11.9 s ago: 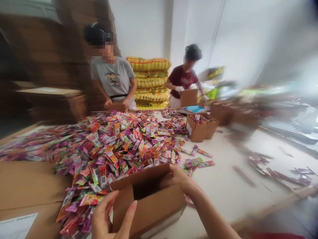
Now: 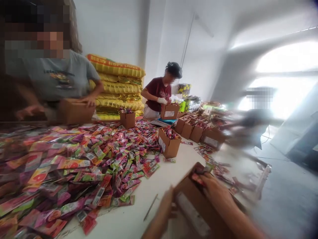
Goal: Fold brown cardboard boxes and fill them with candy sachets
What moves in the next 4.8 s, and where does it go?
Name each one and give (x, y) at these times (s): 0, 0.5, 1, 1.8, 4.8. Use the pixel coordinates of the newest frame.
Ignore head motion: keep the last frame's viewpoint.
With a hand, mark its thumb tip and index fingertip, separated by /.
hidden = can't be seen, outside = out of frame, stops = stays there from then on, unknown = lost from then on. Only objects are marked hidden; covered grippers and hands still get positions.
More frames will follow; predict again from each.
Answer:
brown cardboard box with white label: (199, 204) (182, 167) (174, 149) (177, 145) (182, 159)
bunch of colorful candy sachets: (200, 178) hidden hidden (180, 132) hidden

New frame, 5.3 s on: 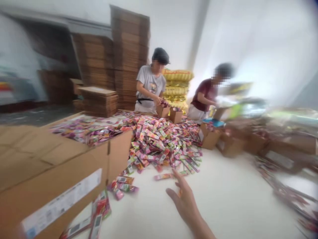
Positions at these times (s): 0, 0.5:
brown cardboard box with white label: (95, 202) (157, 189)
right hand: (169, 189)/(171, 170) (190, 171)/(189, 168)

